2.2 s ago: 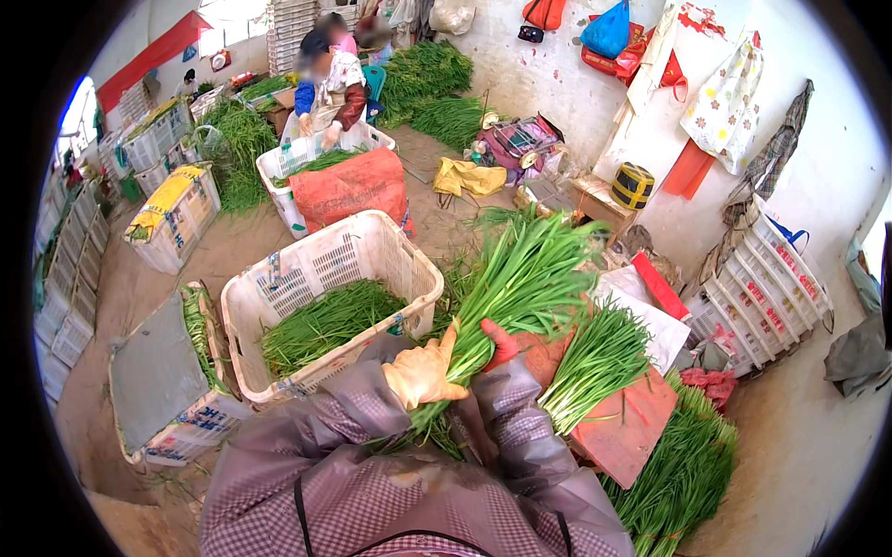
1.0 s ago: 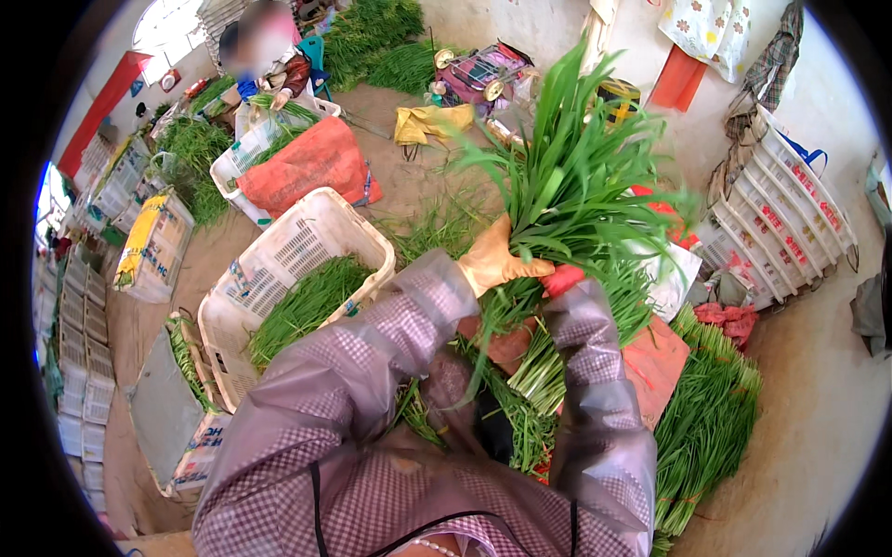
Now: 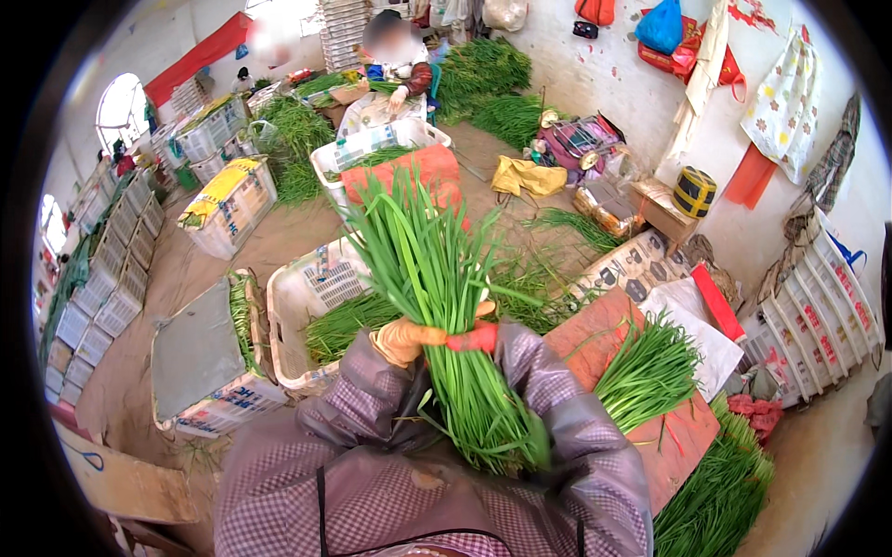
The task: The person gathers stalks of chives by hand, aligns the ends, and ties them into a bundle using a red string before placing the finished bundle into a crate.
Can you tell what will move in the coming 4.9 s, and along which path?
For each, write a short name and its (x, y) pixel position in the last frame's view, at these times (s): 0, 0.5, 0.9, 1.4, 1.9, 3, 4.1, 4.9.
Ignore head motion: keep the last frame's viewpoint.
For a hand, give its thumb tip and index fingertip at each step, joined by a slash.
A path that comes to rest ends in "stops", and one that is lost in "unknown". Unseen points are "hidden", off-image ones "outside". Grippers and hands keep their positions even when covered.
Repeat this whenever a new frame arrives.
large bunch of green chives: (449, 320) (362, 329) (362, 322) (360, 328) (359, 325) (324, 329) (307, 342) (312, 350)
left hand: (449, 334)/(477, 305) (333, 291)/(341, 282) (316, 297)/(318, 292) (310, 307)/(314, 304) (304, 311)/(308, 309) (264, 309)/(266, 302) (267, 318)/(271, 297) (256, 327)/(258, 305)
right hand: (449, 348)/(432, 324) (465, 401)/(460, 375) (552, 354)/(547, 358) (468, 372)/(466, 361) (405, 365)/(406, 367) (435, 384)/(427, 391) (400, 381)/(396, 367) (426, 359)/(418, 355)

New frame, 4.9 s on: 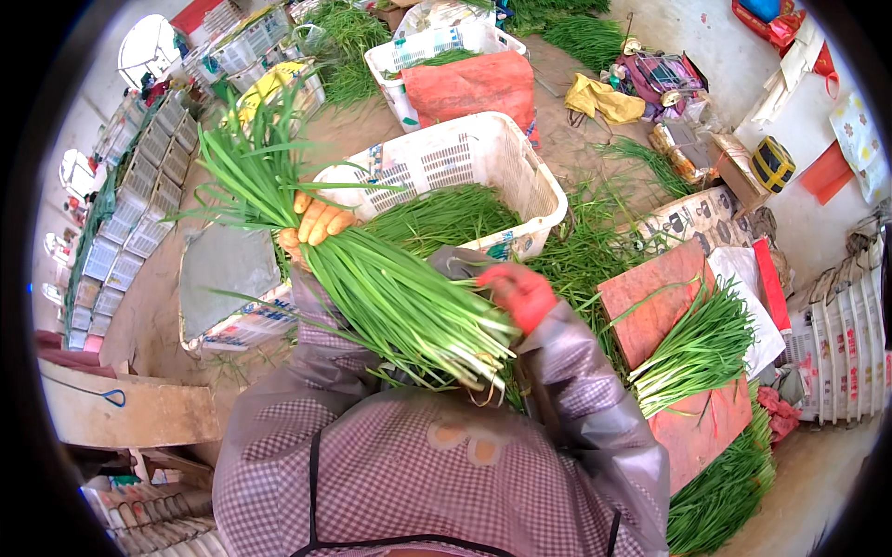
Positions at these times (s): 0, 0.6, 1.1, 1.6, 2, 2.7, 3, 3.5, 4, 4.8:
large bunch of green chives: (360, 267) (374, 255) (376, 256) (388, 243) (386, 243) (398, 247) (399, 244) (400, 240) (403, 241) (406, 246)
left hand: (289, 240)/(293, 213) (303, 218)/(309, 192) (315, 212)/(324, 190) (326, 207)/(331, 197) (342, 202)/(343, 192) (340, 214)/(344, 209) (347, 215)/(353, 212) (344, 220)/(351, 217) (341, 228)/(350, 226) (345, 235)/(355, 230)
right hand: (495, 284)/(486, 279) (546, 306)/(532, 305) (581, 262)/(568, 266) (585, 273)/(570, 274) (478, 269)/(495, 267) (625, 272)/(612, 273) (531, 274)/(523, 263) (477, 283)/(471, 271) (565, 293)/(566, 284) (628, 317)/(619, 323)

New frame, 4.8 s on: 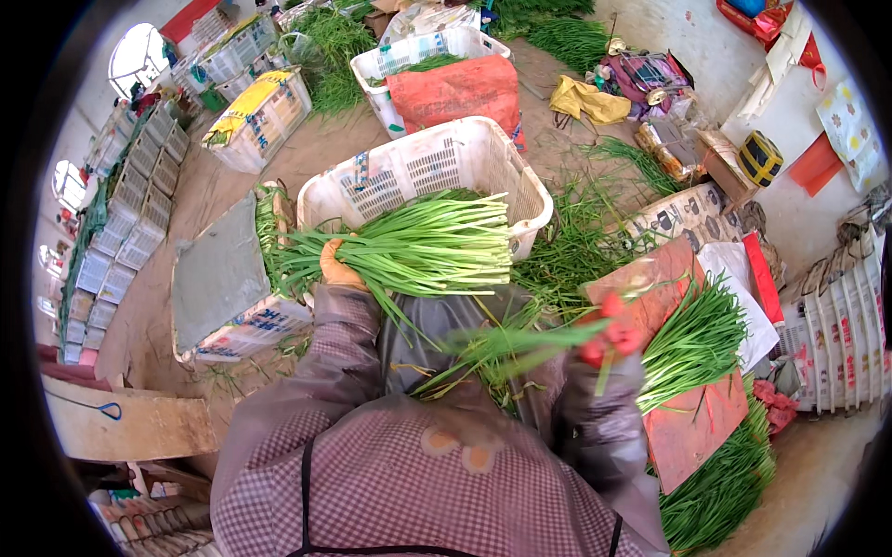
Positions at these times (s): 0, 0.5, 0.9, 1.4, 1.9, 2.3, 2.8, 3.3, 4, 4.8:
large bunch of green chives: (397, 251) (389, 249) (390, 250) (389, 253) (388, 256) (388, 259) (383, 258) (384, 275) (386, 255) (386, 213)
left hand: (336, 241)/(346, 235) (329, 231)/(334, 229) (332, 233)/(337, 232) (331, 234)/(337, 232) (333, 236)/(337, 234) (331, 243)/(336, 238) (320, 241)/(327, 229) (321, 227)/(332, 212) (320, 209)/(330, 195) (325, 181)/(328, 174)
right hand: (618, 317)/(608, 323) (497, 294)/(495, 284) (471, 291)/(476, 272) (455, 269)/(454, 264) (543, 426)/(533, 427) (518, 327)/(505, 324) (522, 314)/(513, 328) (489, 316)/(480, 297) (469, 289)/(466, 288) (486, 341)/(482, 317)

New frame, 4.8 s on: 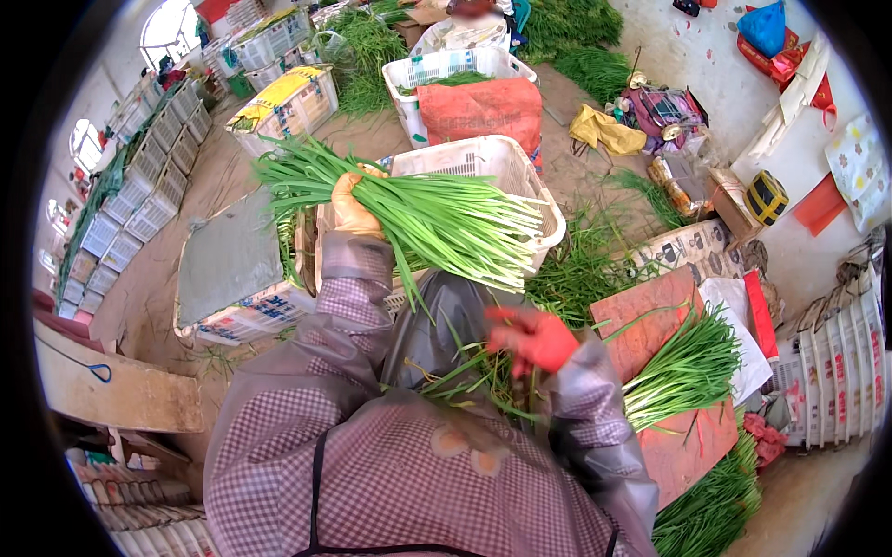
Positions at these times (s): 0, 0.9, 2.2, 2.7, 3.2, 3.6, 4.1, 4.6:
large bunch of green chives: (411, 213) (431, 211) (466, 353) (471, 341) (501, 337) (493, 330) stops
left hand: (356, 175)/(360, 169) (389, 165)/(399, 166) (393, 402)/(428, 382) (460, 266)/(479, 205) (485, 343)/(521, 342) (483, 339)/(518, 332) (483, 333)/(514, 329) (482, 332)/(511, 330)
right hand: (497, 342)/(494, 320) (553, 293)/(544, 304) (577, 298)/(535, 277) (572, 287)/(541, 249) (617, 240)/(601, 244) (539, 272)/(565, 237) (534, 272)/(556, 247) (590, 231)/(594, 225)

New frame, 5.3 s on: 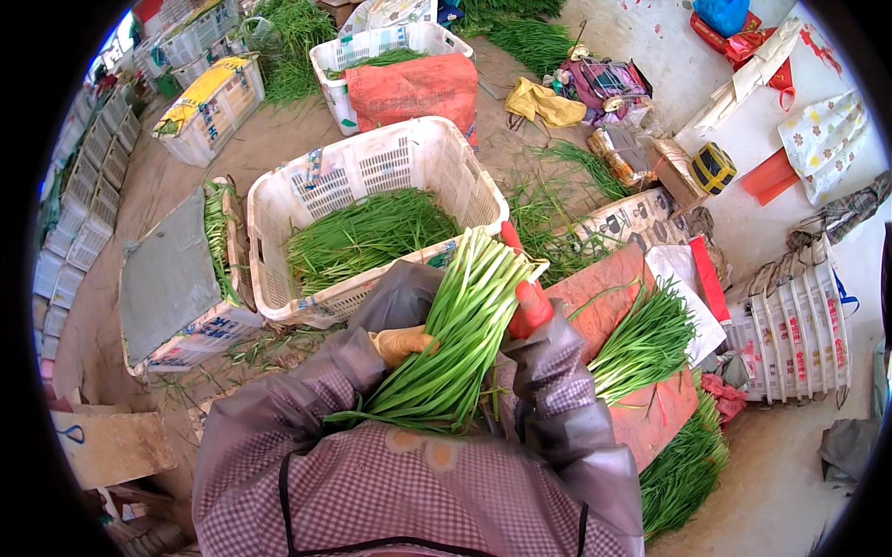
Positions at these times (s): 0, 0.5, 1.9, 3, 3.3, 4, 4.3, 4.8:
large bunch of green chives: (449, 337) (450, 349) (667, 175) (623, 239) (627, 242) (627, 241) (620, 243) (621, 254)
left hand: (441, 347)/(472, 343) (435, 342)/(462, 315) (399, 294)/(417, 243) (529, 229)/(537, 221) (528, 223)/(551, 236) (514, 295)/(508, 283) (574, 258)/(568, 244) (440, 182)/(448, 202)
right hand: (522, 292)/(504, 230) (507, 279)/(480, 238) (753, 136)/(762, 116) (758, 195)/(750, 141) (745, 192)/(740, 142) (740, 191)/(735, 150) (737, 190)/(731, 147) (779, 230)/(774, 184)

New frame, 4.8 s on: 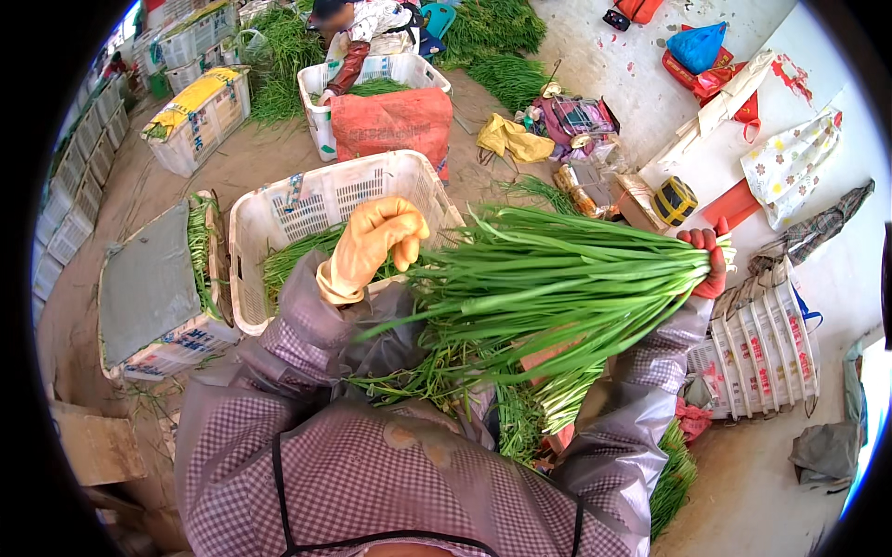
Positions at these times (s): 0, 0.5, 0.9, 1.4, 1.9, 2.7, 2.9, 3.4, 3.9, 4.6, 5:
large bunch of green chives: (571, 283) (578, 295) (573, 284) (639, 218) (560, 333) (545, 329) (545, 307) (506, 264) (491, 257) (471, 251) (471, 234)
left hand: (415, 220)/(420, 236) (489, 266)/(480, 243) (444, 200)/(457, 217) (435, 185)/(442, 213) (496, 328)/(519, 367) (496, 391)/(503, 390) (503, 383)/(512, 372) (460, 361)/(477, 358) (438, 355)/(458, 356) (440, 337)/(466, 331) (443, 334)/(468, 329)
right hand: (719, 256)/(717, 215) (723, 266)/(721, 217) (723, 251)/(720, 212) (692, 180)/(713, 164) (493, 376)/(492, 341) (562, 359)/(555, 359) (605, 375)/(594, 374) (532, 342)/(538, 323) (518, 286)/(517, 286) (549, 283)/(540, 271) (507, 286)/(500, 283)

